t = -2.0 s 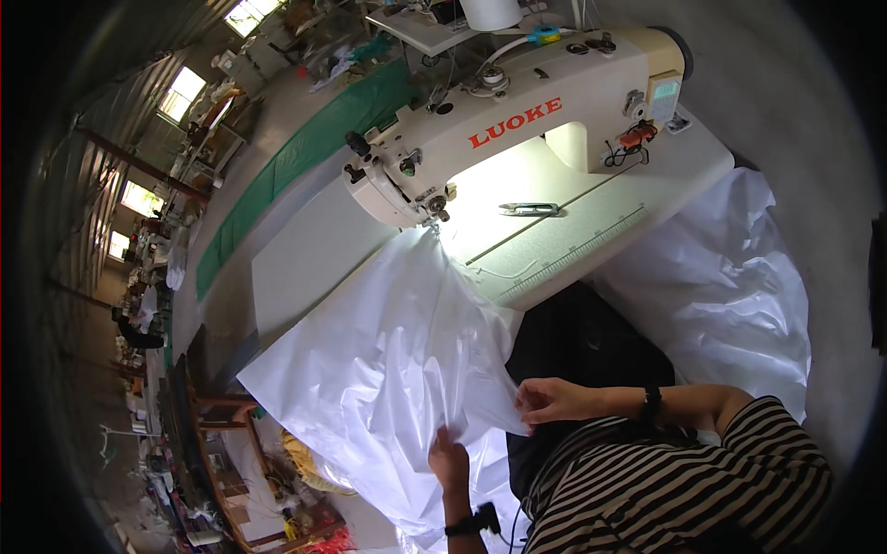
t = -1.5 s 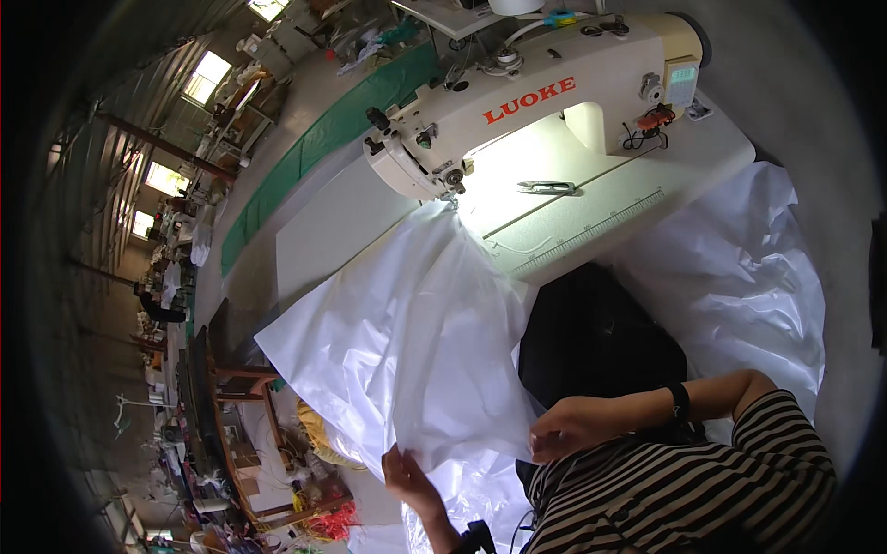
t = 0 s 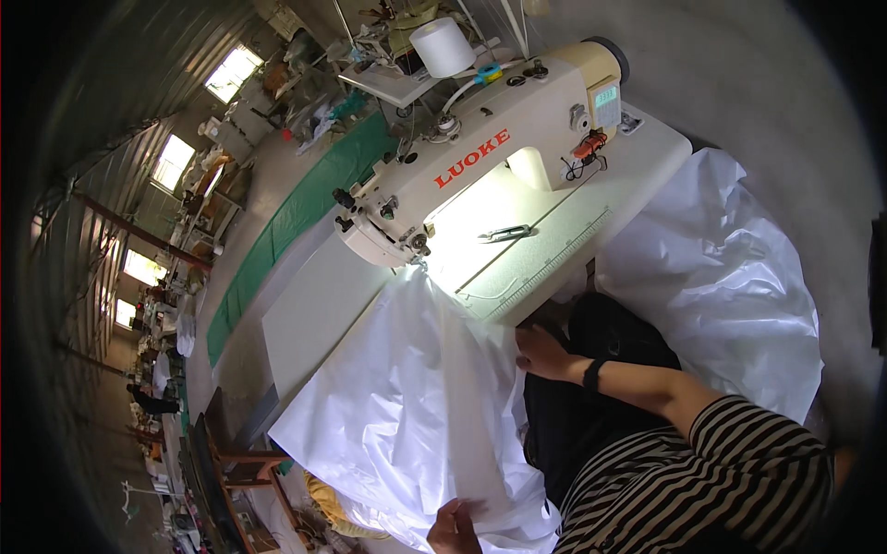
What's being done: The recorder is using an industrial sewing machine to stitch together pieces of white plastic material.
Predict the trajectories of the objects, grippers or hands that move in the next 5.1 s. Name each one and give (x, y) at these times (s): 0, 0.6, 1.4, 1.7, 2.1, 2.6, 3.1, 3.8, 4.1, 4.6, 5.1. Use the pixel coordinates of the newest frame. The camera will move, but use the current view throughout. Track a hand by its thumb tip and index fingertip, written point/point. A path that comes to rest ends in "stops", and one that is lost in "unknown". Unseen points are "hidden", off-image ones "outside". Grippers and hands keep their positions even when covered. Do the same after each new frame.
white plastic sheet: (413, 411) (418, 421) (400, 401) (393, 395) (375, 351) stops
left hand: (461, 509)/(467, 500) (538, 492)/(539, 490) (543, 465)/(545, 462) (505, 408)/(508, 407) (471, 351)/(475, 341) (395, 368)/(368, 353) (443, 398)/(428, 383) (450, 434)/(440, 417) (452, 439)/(447, 424) (450, 435)/(451, 419) (434, 448)/(423, 435)
right hand: (514, 373)/(515, 352) (582, 500)/(580, 491) (484, 352)/(467, 321) (484, 352)/(470, 325) (445, 304)/(459, 311) (459, 325)/(450, 306) (458, 335)/(440, 313) (553, 23)/(540, 17) (536, 70)/(535, 73) (463, 108)/(444, 107) (461, 121)/(445, 128)

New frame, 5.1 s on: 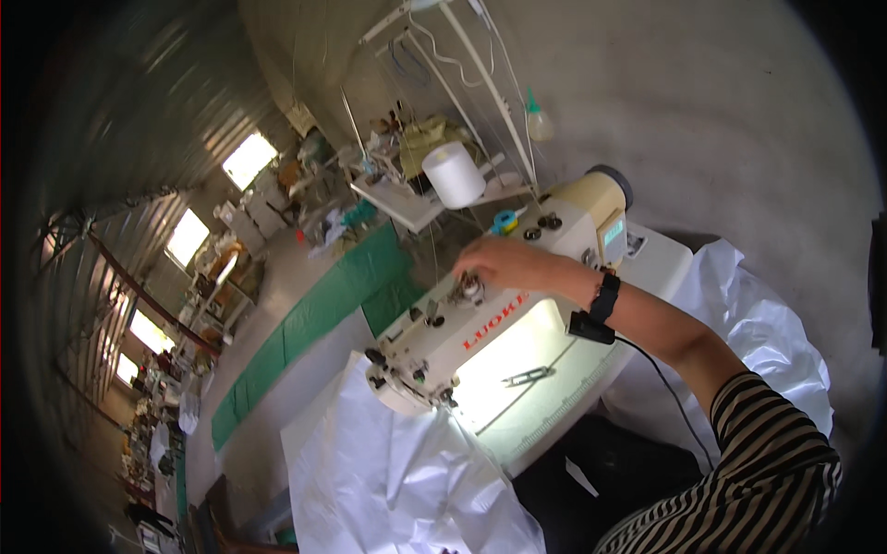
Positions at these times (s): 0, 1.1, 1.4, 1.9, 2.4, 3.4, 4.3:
white plastic sheet: (399, 478) (432, 513) (426, 515) (427, 525) (430, 525) (435, 541) (433, 531)
left hand: outside/(451, 553) (500, 546)/(483, 527) outside outside outside outside outside
right hand: (481, 277)/(466, 283) (569, 510)/(569, 491) (577, 528)/(580, 522) outside outside outside (583, 552)/(580, 533)

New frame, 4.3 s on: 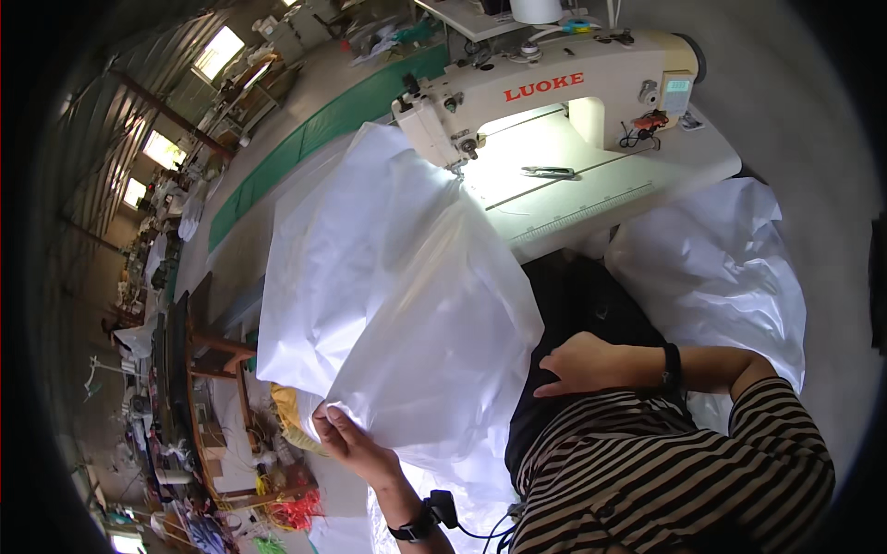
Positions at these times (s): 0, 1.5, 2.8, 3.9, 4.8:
white plastic sheet: (402, 305) (393, 287) (382, 274) (377, 269) (368, 272)
left hand: (329, 414)/(341, 414) (540, 434)/(545, 427) (491, 322)/(497, 313) (485, 261)/(474, 229) (480, 287)/(475, 260)
right hand: (543, 397)/(546, 374) (496, 294)/(482, 298) (476, 235)/(463, 208) (691, 54)/(690, 36) (574, 213)/(558, 201)

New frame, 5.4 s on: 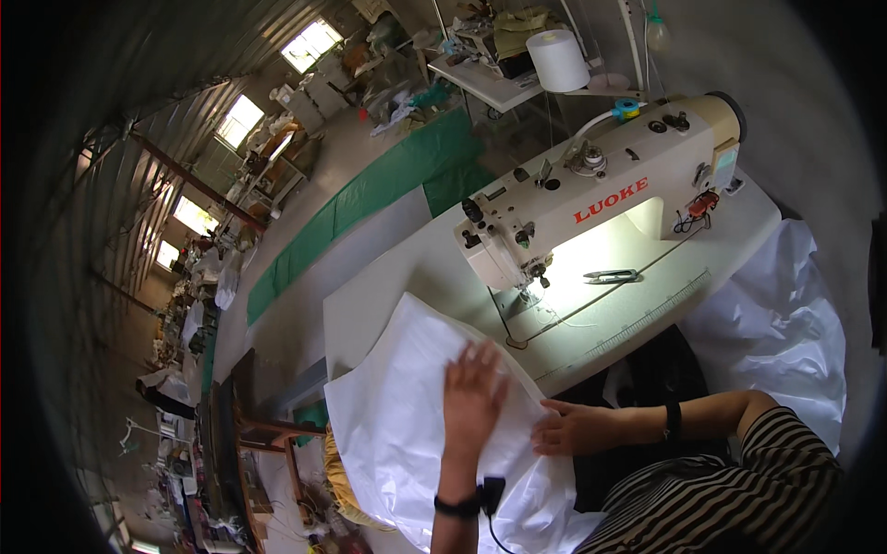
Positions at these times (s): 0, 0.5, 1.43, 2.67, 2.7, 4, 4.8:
white plastic sheet: (437, 429) (455, 451) (478, 431) (478, 420) (480, 420) (490, 419) (490, 419)
metal thread snips: (611, 276) (611, 276) (611, 276) (611, 276) (611, 276) (564, 325) (630, 345)
left hand: (501, 384)/(495, 357) (463, 395)/(447, 379) (533, 346)/(535, 324) (528, 328)/(531, 310) (528, 329)/(531, 311) (510, 350)/(518, 335) (577, 362)/(576, 360)
right hand: (557, 451)/(541, 450) (527, 394)/(519, 369) (572, 369)/(566, 351) (541, 314)/(537, 310) (541, 316)/(537, 312) (555, 331)/(556, 326) (614, 365)/(627, 344)

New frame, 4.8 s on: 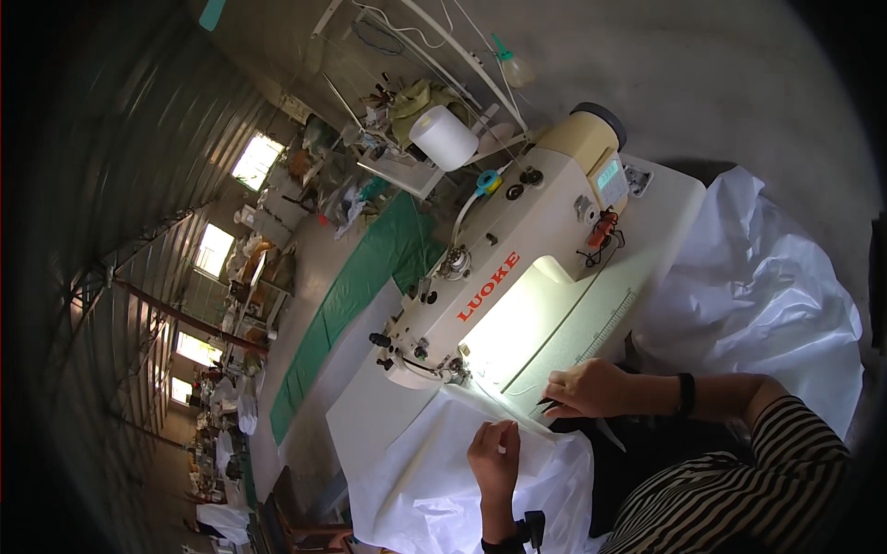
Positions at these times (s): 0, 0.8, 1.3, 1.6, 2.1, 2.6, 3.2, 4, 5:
metal thread snips: (549, 403) (528, 409) (523, 397) (520, 448) hidden hidden hidden hidden hidden
left hand: (516, 425)/(512, 426) (483, 439)/(482, 438) (486, 431)/(485, 430) (474, 392)/(473, 392) (463, 384)/(461, 388) stops
right hand: (549, 419)/(559, 396) (520, 419)/(527, 411) (515, 408)/(522, 397) (522, 448)/(519, 437) (531, 371)/(520, 352) stops

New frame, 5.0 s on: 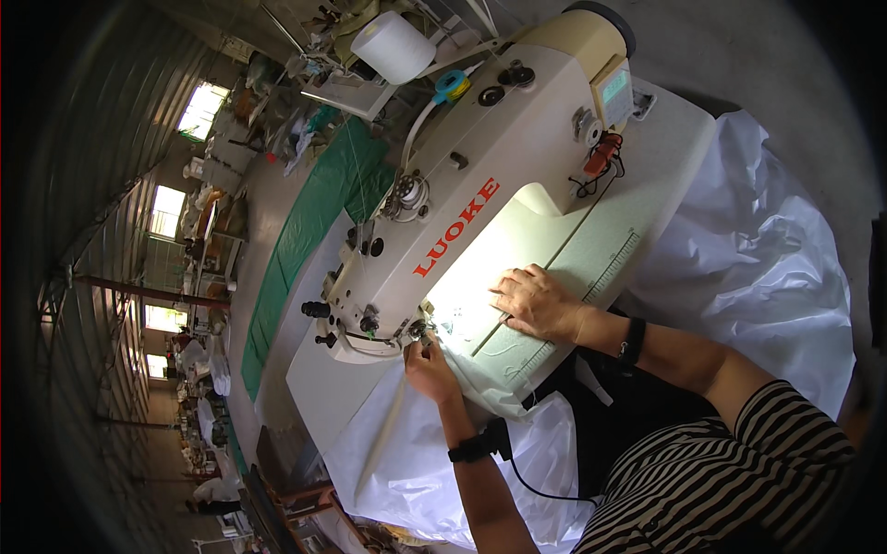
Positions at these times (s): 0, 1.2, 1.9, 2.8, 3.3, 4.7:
metal thread snips: hidden (538, 289) (538, 289) (465, 318) (499, 336) (489, 299)
left hand: (430, 336)/(428, 340) (430, 333)/(427, 340) (431, 337)/(429, 337) (454, 332)/(451, 329) (448, 332)/(448, 331) (431, 335)/(429, 336)
right hand: (506, 323)/(495, 300) (449, 320)/(442, 312) (440, 325)/(444, 324) (462, 326)/(459, 315) (472, 330)/(480, 347) (487, 292)/(487, 280)

